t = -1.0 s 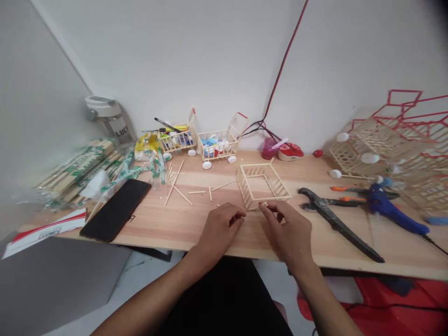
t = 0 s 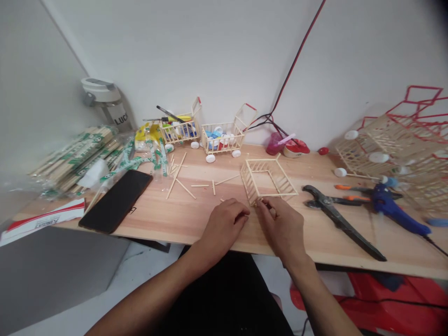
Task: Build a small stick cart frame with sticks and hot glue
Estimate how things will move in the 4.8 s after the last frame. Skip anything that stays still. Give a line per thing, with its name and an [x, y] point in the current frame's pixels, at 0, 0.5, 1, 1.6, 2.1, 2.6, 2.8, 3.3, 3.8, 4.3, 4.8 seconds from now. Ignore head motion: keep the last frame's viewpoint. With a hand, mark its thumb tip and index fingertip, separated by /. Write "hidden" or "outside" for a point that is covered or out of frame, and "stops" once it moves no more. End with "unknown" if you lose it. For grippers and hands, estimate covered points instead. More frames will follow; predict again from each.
bunch of short wooden sticks: [260, 200] [262, 199] [260, 199] [263, 204] [253, 212] stops
left hand: [245, 216]/[250, 219] [244, 216]/[250, 218] [244, 216]/[250, 218] [240, 208]/[246, 208] [207, 184]/[210, 184] [208, 224]/[207, 233] [194, 213]/[196, 219] [149, 176]/[151, 181] [138, 157]/[135, 170] [169, 164]/[172, 154] [246, 218]/[255, 216]
right hand: [259, 201]/[258, 205] [262, 201]/[259, 201] [260, 200]/[258, 203] [261, 206]/[259, 207] [254, 211]/[255, 217] [252, 214]/[252, 216] [254, 214]/[253, 215] [255, 214]/[253, 216] [255, 215]/[254, 217] [256, 213]/[254, 218] [255, 215]/[249, 214]

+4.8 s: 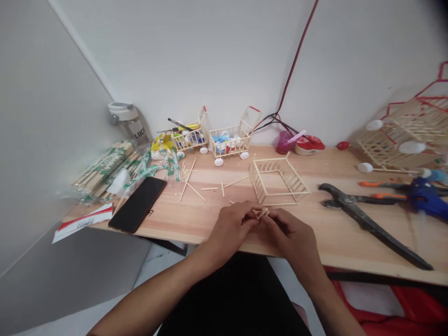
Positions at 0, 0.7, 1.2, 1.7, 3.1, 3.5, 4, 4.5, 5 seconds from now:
wooden stick cart frame: [277, 181] [277, 181] [282, 176] [278, 181] [282, 181] [276, 179] [271, 180] [270, 179] [267, 179]
bunch of short wooden sticks: [261, 213] [273, 216] [307, 216] stops
left hand: [255, 218]/[264, 216] [214, 185]/[217, 181] [294, 194]/[289, 195] [252, 158]/[261, 161] [256, 163]/[257, 167] [248, 159]/[250, 165] [246, 159]/[245, 164] [240, 166]/[242, 170] [237, 165]/[237, 173]
right hand: [264, 216]/[258, 215] [275, 213]/[268, 218] [305, 217]/[304, 216] stops

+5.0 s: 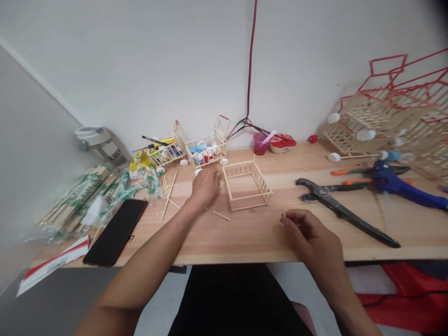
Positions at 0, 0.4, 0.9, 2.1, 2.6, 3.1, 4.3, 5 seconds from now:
bunch of short wooden sticks: [283, 216] [258, 214] [250, 210] [249, 210] [249, 210] [250, 211] [276, 199] [275, 187]
left hand: [217, 174]/[218, 182] [216, 172]/[218, 178] [213, 169]/[214, 180] [167, 150]/[167, 156] [93, 137]/[83, 158] [45, 131]/[42, 155] [258, 195]/[252, 198] [256, 178]/[258, 184]
right hand: [284, 218]/[284, 218] [264, 216]/[261, 216] [256, 212]/[253, 212] [256, 212]/[253, 212] [256, 213]/[253, 213] [255, 213]/[253, 213] [277, 202]/[277, 203] [276, 190]/[277, 188]

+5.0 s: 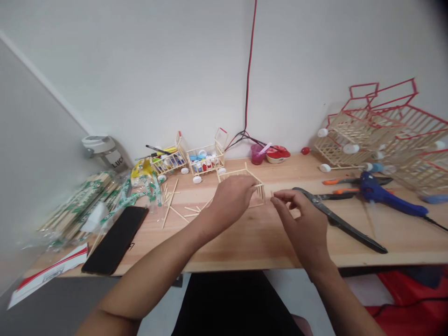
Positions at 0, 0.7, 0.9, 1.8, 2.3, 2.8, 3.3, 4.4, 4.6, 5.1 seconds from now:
wooden stick cart frame: [242, 188] [245, 189] [243, 189] [247, 190] [249, 191] [253, 192] [256, 192] stops
bunch of short wooden sticks: [272, 195] [258, 181] [257, 180] [260, 185] [262, 186] hidden hidden hidden hidden hidden
left hand: [254, 187]/[256, 192] [253, 181]/[257, 185] [255, 178]/[255, 184] [255, 176]/[253, 183] [254, 179]/[254, 188] [253, 180]/[254, 189] [243, 197]/[244, 197] [241, 196]/[245, 197] [243, 194]/[244, 198] [245, 196]/[246, 199]
right hand: [273, 198]/[274, 197] [261, 185]/[262, 187] [260, 182]/[260, 184] [265, 188]/[262, 198] [265, 189]/[261, 199] [265, 190]/[262, 198] [259, 194]/[256, 199] [250, 206]/[250, 213] [249, 206]/[250, 213] [255, 203]/[251, 211]

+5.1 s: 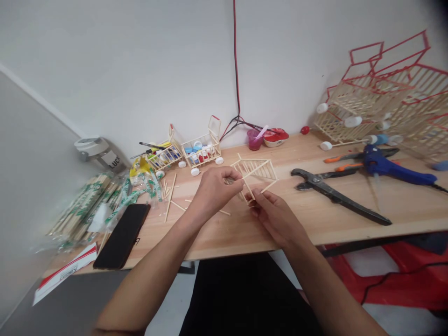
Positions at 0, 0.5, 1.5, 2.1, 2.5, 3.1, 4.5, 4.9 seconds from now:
bunch of short wooden sticks: hidden hidden [275, 186] [244, 181] [242, 182] [255, 177] hidden hidden
left hand: [241, 182]/[242, 185] [241, 181]/[242, 184] [241, 178]/[241, 183] [240, 176]/[239, 183] [238, 176]/[238, 183] [238, 177]/[237, 184] [238, 173]/[239, 187] [235, 178]/[239, 187]
right hand: [252, 189]/[249, 197] [255, 191]/[251, 193] [276, 192]/[277, 193] [250, 186]/[247, 185] [247, 186]/[245, 187] [262, 183]/[260, 188] [247, 194]/[251, 204] [247, 193]/[253, 204]

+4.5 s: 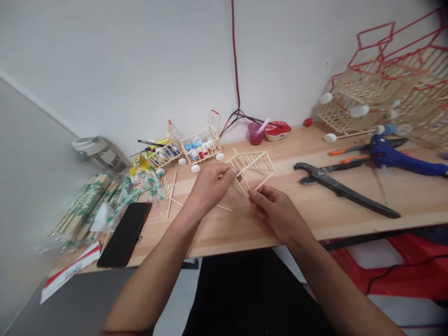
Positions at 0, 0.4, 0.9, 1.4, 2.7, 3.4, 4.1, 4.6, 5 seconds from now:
left hand: [239, 168]/[241, 183] [236, 173]/[240, 183] [241, 177]/[244, 181] [243, 176]/[244, 180] [261, 160]/[257, 172] [260, 161]/[256, 170] [251, 160]/[248, 170] [248, 164]/[252, 170] [248, 163]/[251, 171]
right hand: [249, 189]/[253, 200] [249, 189]/[255, 199] [251, 189]/[258, 200] [252, 189]/[255, 197] [270, 173]/[271, 182] [272, 172]/[267, 177] [269, 170]/[262, 175] stops

